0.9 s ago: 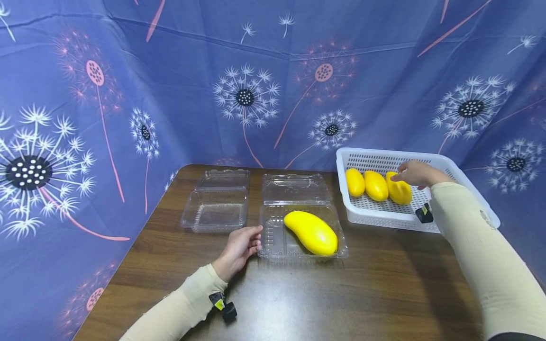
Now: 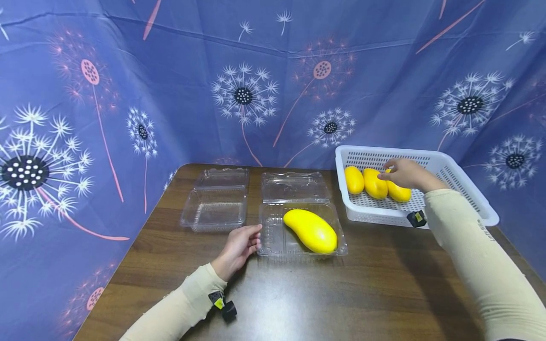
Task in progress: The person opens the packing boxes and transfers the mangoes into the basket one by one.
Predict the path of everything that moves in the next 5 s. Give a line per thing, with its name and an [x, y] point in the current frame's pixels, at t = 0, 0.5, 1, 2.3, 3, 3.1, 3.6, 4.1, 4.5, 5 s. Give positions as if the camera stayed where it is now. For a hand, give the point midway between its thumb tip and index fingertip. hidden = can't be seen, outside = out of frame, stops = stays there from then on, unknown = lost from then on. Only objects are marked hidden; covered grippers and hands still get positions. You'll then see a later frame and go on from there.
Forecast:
right hand: [389, 175] [382, 176] [373, 177] [351, 184] [338, 192] [337, 194] [325, 201] [319, 212] [315, 220] [313, 225]

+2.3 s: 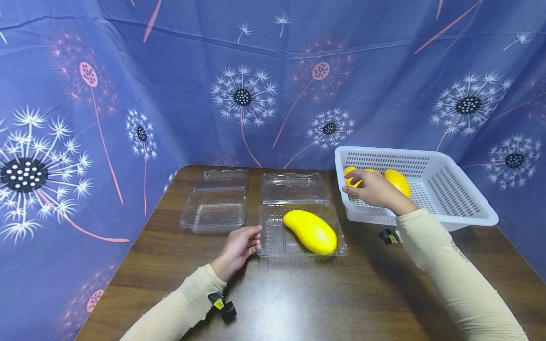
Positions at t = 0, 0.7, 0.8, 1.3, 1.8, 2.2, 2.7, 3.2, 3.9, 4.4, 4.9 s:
right hand: [351, 184] [338, 193] [337, 195] [325, 202] [319, 212] [315, 220] [313, 226] [312, 228] [310, 231] [310, 233] [312, 226]

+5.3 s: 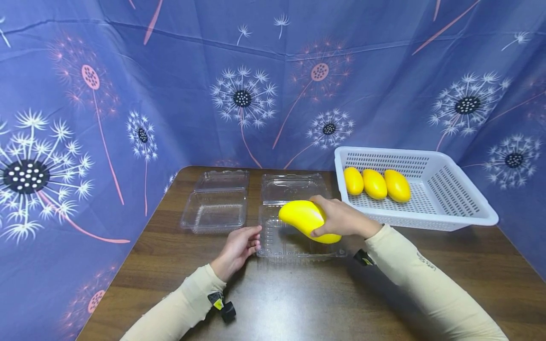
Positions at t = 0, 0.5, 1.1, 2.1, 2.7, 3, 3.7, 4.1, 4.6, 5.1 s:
large yellow mango: [311, 221] [316, 211] [325, 201] [345, 187] [358, 183] [365, 181] [377, 182] [380, 187] [379, 193] [379, 196]
clear plastic clamshell box: [299, 219] [299, 219] [299, 219] [299, 219] [299, 219] [299, 219] [299, 216] [299, 212] [300, 208] [302, 207]
left hand: [265, 232] [265, 231] [265, 231] [265, 231] [265, 231] [266, 231] [266, 229] [267, 225] [268, 219] [268, 216]
right hand: [316, 219] [323, 209] [333, 200] [355, 185] [366, 183] [375, 181] [387, 180] [388, 186] [387, 192] [386, 196]

